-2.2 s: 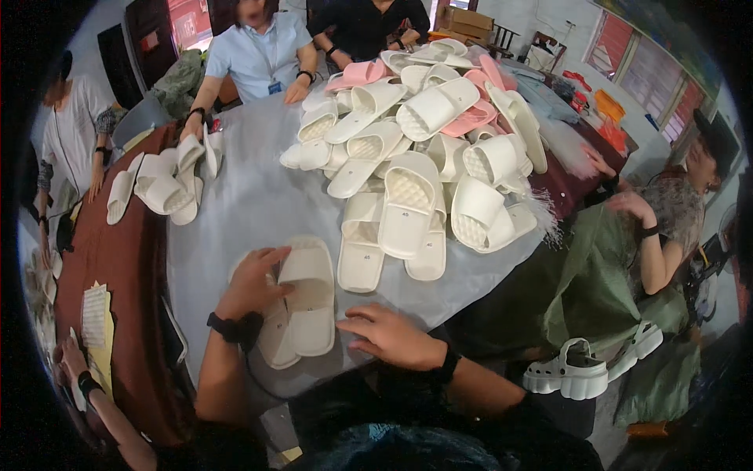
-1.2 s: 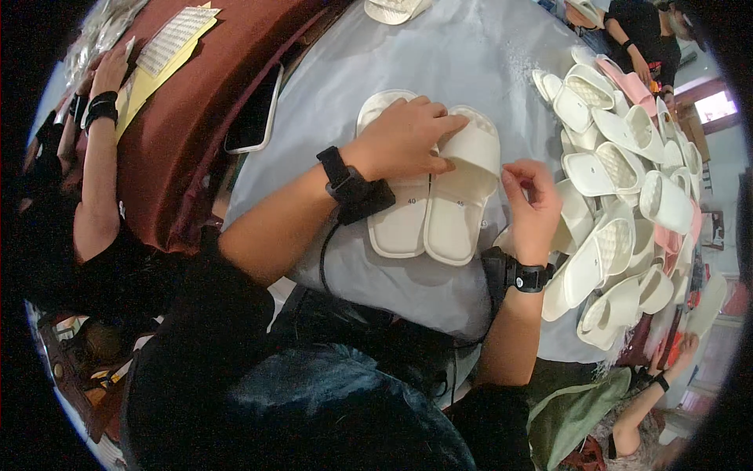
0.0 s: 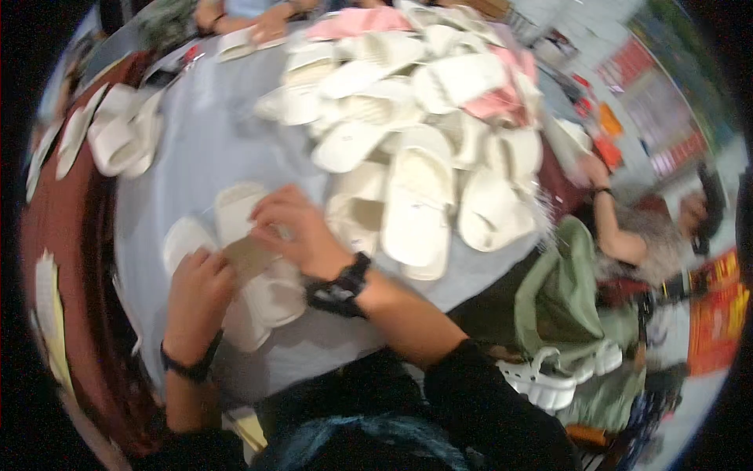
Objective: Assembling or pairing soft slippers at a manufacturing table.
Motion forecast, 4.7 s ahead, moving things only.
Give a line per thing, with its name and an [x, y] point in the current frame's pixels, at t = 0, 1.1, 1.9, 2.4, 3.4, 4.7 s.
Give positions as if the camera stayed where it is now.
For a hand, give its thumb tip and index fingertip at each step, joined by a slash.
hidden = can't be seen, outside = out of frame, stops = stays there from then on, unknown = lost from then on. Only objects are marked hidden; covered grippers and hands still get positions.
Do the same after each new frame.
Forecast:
left hand: [235, 288]/[234, 279] [218, 279]/[223, 266] [218, 248]/[215, 242] [223, 254]/[220, 249] [221, 251]/[220, 244] [247, 240]/[245, 234]
right hand: [262, 235]/[265, 229] [249, 276]/[239, 264] [252, 237]/[258, 233] [244, 257]/[248, 246] [244, 251]/[245, 240] [280, 232]/[281, 225]

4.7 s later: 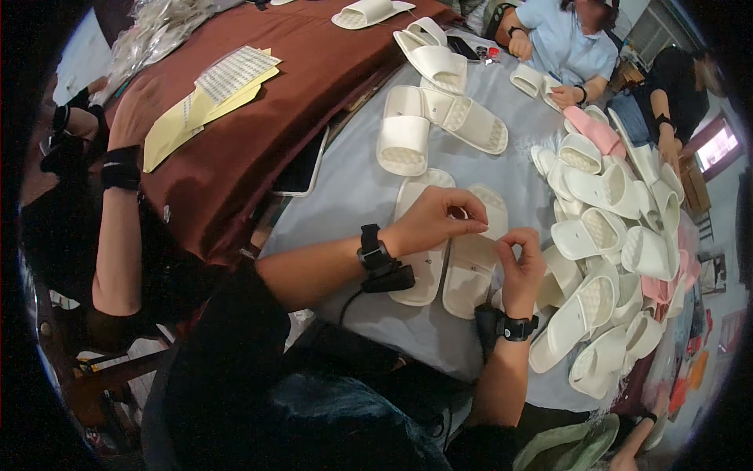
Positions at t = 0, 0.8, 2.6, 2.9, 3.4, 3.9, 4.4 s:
left hand: [480, 231]/[480, 226] [482, 229]/[483, 224] [476, 240]/[476, 236] [472, 212]/[474, 209] [476, 223]/[478, 220] [473, 237]/[474, 232] [456, 175]/[452, 174]
right hand: [496, 247]/[504, 244] [498, 246]/[507, 244] [482, 249]/[489, 245] [497, 243]/[503, 240] [499, 241]/[504, 240] [482, 247]/[488, 243] [506, 245]/[512, 244]

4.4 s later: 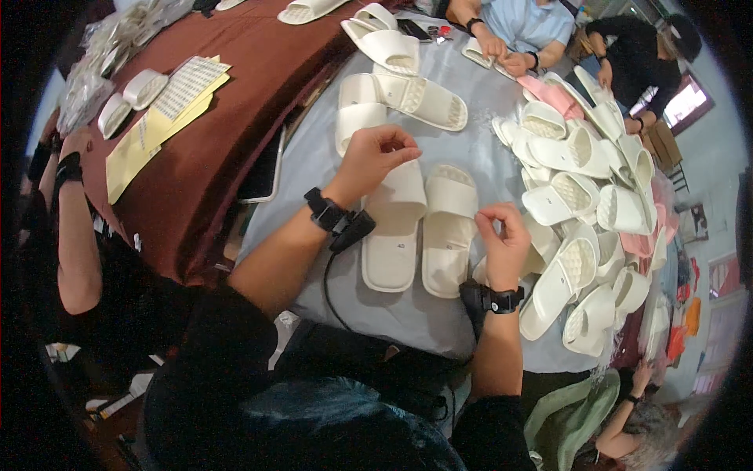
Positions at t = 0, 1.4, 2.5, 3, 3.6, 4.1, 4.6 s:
white slide slipper: [363, 118] [363, 118] [410, 203] [417, 215] [438, 226] [451, 233] [465, 235]
white slide slipper: [419, 103] [419, 103] [419, 103] [416, 154] [399, 236] [402, 228] [416, 225]
left hand: [416, 157]/[413, 157] [399, 145]/[395, 144] [424, 174]/[425, 148] [406, 162]/[416, 135] [415, 211]/[437, 171] [429, 217]/[450, 177] [474, 195]/[483, 176]
right hand: [477, 220]/[482, 217] [651, 235]/[661, 222] [458, 211]/[457, 201] [437, 224]/[449, 196] [461, 218]/[469, 189] [447, 236]/[445, 226] [489, 208]/[490, 209]

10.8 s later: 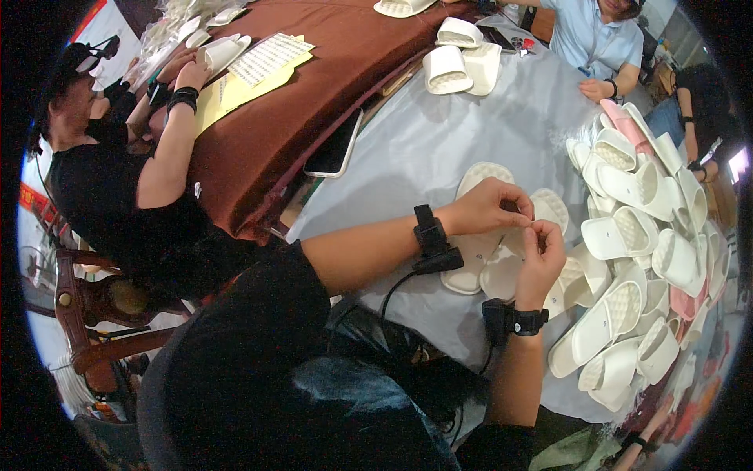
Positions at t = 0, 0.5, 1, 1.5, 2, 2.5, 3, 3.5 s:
left hand: [527, 226]/[526, 221] [526, 210]/[526, 209] [526, 217]/[526, 215] [512, 162]/[512, 167] [498, 147]/[500, 150] [524, 166]/[521, 166] [500, 185]/[497, 177] [434, 216]/[435, 211]
right hand: [530, 226]/[532, 229] [532, 225]/[535, 222] [527, 222]/[531, 223] [528, 225]/[532, 230] [526, 228]/[533, 230] [525, 219]/[527, 219] [518, 216]/[522, 218] [481, 256]/[492, 238]

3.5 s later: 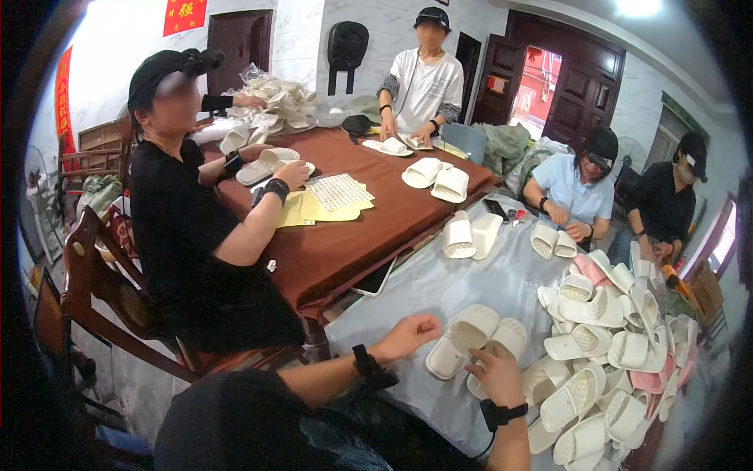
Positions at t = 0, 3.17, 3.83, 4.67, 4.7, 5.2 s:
left hand: [439, 335]/[439, 333] [95, 320]/[75, 249] [416, 379]/[429, 367] [432, 346]/[443, 333] [437, 332]/[449, 318] [470, 241]/[470, 213]

